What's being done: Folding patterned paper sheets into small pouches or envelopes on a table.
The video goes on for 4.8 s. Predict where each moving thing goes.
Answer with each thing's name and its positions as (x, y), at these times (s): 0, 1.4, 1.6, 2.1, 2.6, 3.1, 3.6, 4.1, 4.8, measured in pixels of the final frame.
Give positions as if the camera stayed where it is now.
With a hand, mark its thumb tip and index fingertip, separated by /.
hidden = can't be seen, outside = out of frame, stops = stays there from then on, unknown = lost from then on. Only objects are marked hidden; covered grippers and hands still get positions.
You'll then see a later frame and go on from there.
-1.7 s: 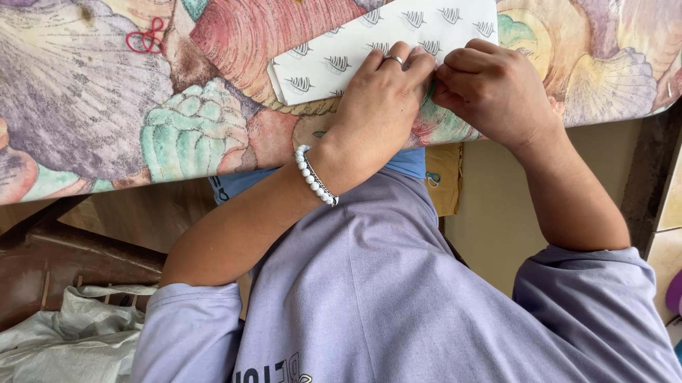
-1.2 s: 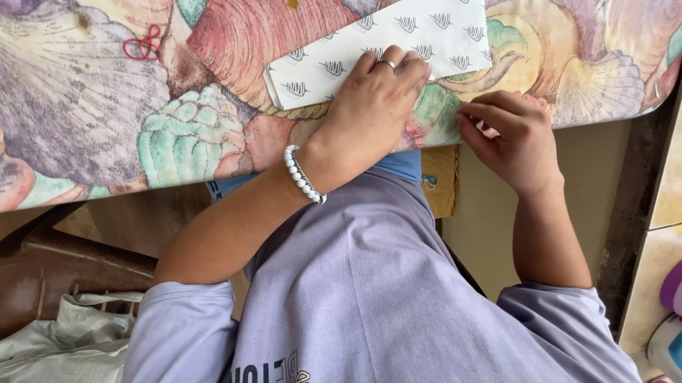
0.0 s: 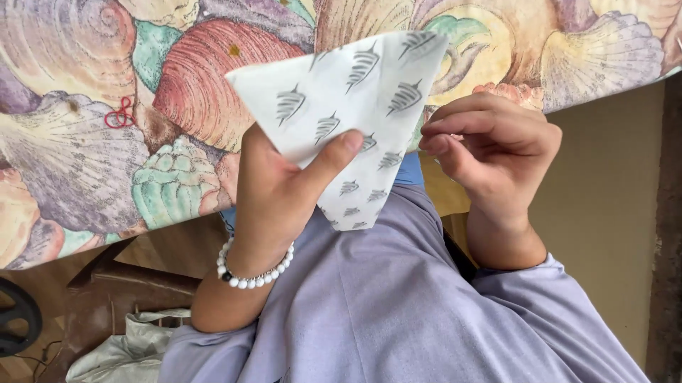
folded white leaf-patterned paper: (346, 117) (350, 154) (338, 152) (329, 150) (329, 146) (334, 148) (333, 140) (368, 73) (343, 58)
left hand: (356, 137)/(345, 104) (331, 182)/(311, 164) (343, 177)/(297, 152) (329, 178)/(304, 137) (352, 174)/(317, 160) (361, 181)/(317, 171) (354, 175)/(322, 161) (380, 93)/(340, 19) (289, 136)/(306, 100)
right hand: (425, 135)/(431, 131) (374, 162)/(381, 165) (362, 166)/(373, 171) (349, 177)/(359, 177) (357, 183)/(367, 170) (360, 197)/(358, 174) (374, 213)/(388, 214) (418, 47)/outside (381, 81)/(366, 88)

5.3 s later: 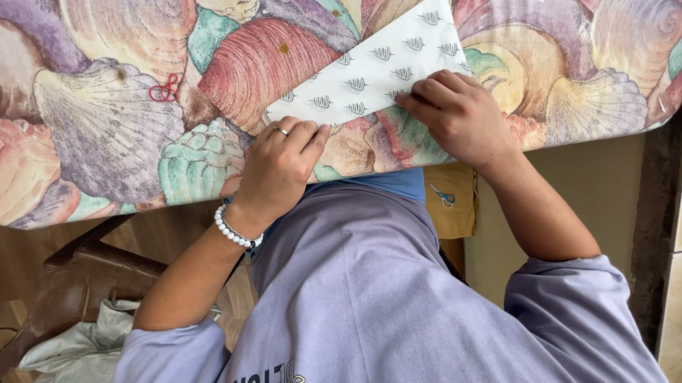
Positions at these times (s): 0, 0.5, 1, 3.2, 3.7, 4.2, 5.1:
left hand: (312, 135)/(325, 126) (305, 129)/(321, 124) (297, 128)/(312, 124) (347, 8)/outside (342, 12)/outside outside outside

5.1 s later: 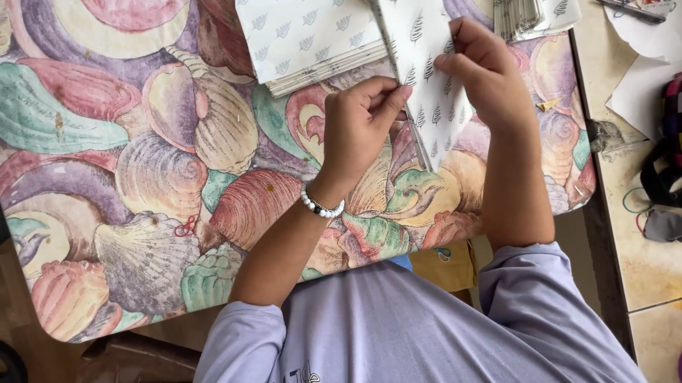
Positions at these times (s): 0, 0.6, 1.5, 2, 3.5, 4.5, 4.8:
bundle of folded leaf-patterned paper pouches: (424, 69) (407, 139) (405, 134) (407, 137) (405, 138) (408, 135) (413, 135)
left hand: (409, 92)/(408, 93) (367, 171)/(374, 140) (364, 167)/(370, 156) (361, 179)/(371, 167) (359, 198)/(378, 162) (369, 167)/(366, 173) (393, 164)/(389, 163)
right hand: (440, 60)/(434, 48) (397, 149)/(378, 123) (422, 164)/(416, 166) (452, 160)/(442, 162) (388, 167)/(371, 137) (487, 138)/(491, 132) (485, 170)/(487, 167)

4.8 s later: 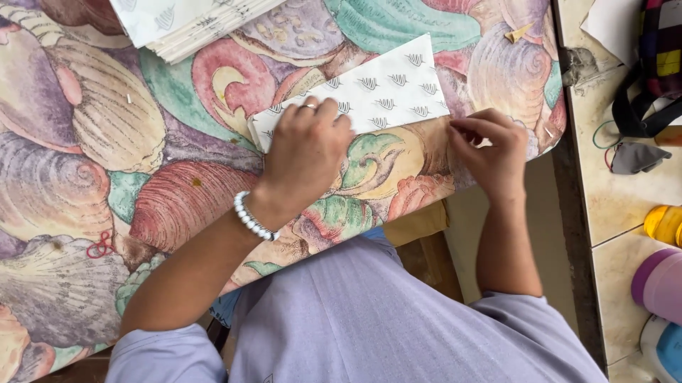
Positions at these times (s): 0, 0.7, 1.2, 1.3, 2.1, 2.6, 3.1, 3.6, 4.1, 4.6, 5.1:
bundle of folded leaf-patterned paper pouches: (362, 96) (354, 129) (353, 136) stops
left hand: (344, 134)/(338, 134) (424, 93)/(438, 82) (434, 111)/(437, 96) (433, 111)/(436, 99) (429, 105)/(432, 103) (433, 109)/(437, 109) (437, 108)/(437, 105) (439, 106)/(435, 105) (437, 111)/(431, 107) (434, 108)/(433, 104) (431, 105)/(412, 98)
right hand: (450, 126)/(453, 122) (442, 115)/(441, 106) (441, 121)/(443, 117) (441, 122)/(443, 117) (444, 118)/(442, 120) (444, 116)/(443, 123) (445, 116)/(443, 122) (447, 116)/(446, 118) (442, 116)/(440, 115) (440, 118)/(440, 125) (441, 118)/(441, 123)

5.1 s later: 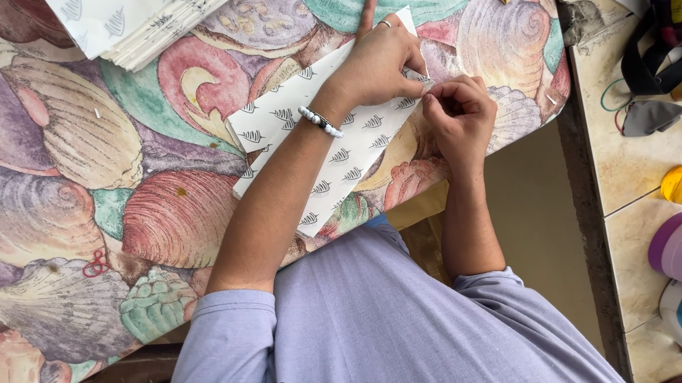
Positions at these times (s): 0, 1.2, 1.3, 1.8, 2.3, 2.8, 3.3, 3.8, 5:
bundle of folded leaf-patterned paper pouches: (341, 130) (339, 128) (339, 128) (346, 124) (322, 125) (296, 103) (337, 115) (355, 51) (355, 120)
left hand: (420, 85)/(398, 81) (426, 97)/(426, 85) (426, 96)/(429, 80) (374, 201)/(339, 60) (331, 205)/(286, 102) (316, 220)/(134, 137) (342, 159)/(287, 83) (311, 107)/(319, 85) (251, 141)/(126, 94)
right hand: (430, 99)/(430, 104) (428, 112)/(438, 118) (436, 108)/(452, 121) (392, 148)/(372, 63) (331, 143)/(286, 85) (337, 108)/(340, 86) (344, 126)/(352, 73) (357, 80)/(351, 42) (362, 104)/(330, 82)

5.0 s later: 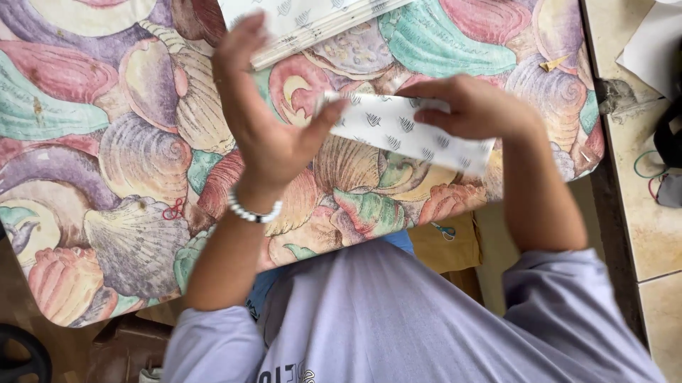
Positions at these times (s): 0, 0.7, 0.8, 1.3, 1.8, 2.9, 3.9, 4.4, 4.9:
bundle of folded leaf-patterned paper pouches: (410, 128) (410, 119) (411, 119) (418, 116) (417, 117) (433, 137) (456, 52) (464, 0) outside
left hand: (347, 101)/(286, 49) (360, 156)/(355, 129) (358, 153)/(355, 132) (359, 159)/(372, 147) (352, 142)/(361, 142) (370, 164)/(378, 126) (436, 96)/(433, 124) (414, 118)/(401, 88) (418, 118)/(409, 85)
right hand: (419, 115)/(396, 96) (410, 153)/(387, 101) (405, 153)/(393, 119) (416, 147)/(408, 145) (429, 152)/(424, 120) (505, 118)/(500, 117) (461, 104)/(460, 102) unknown

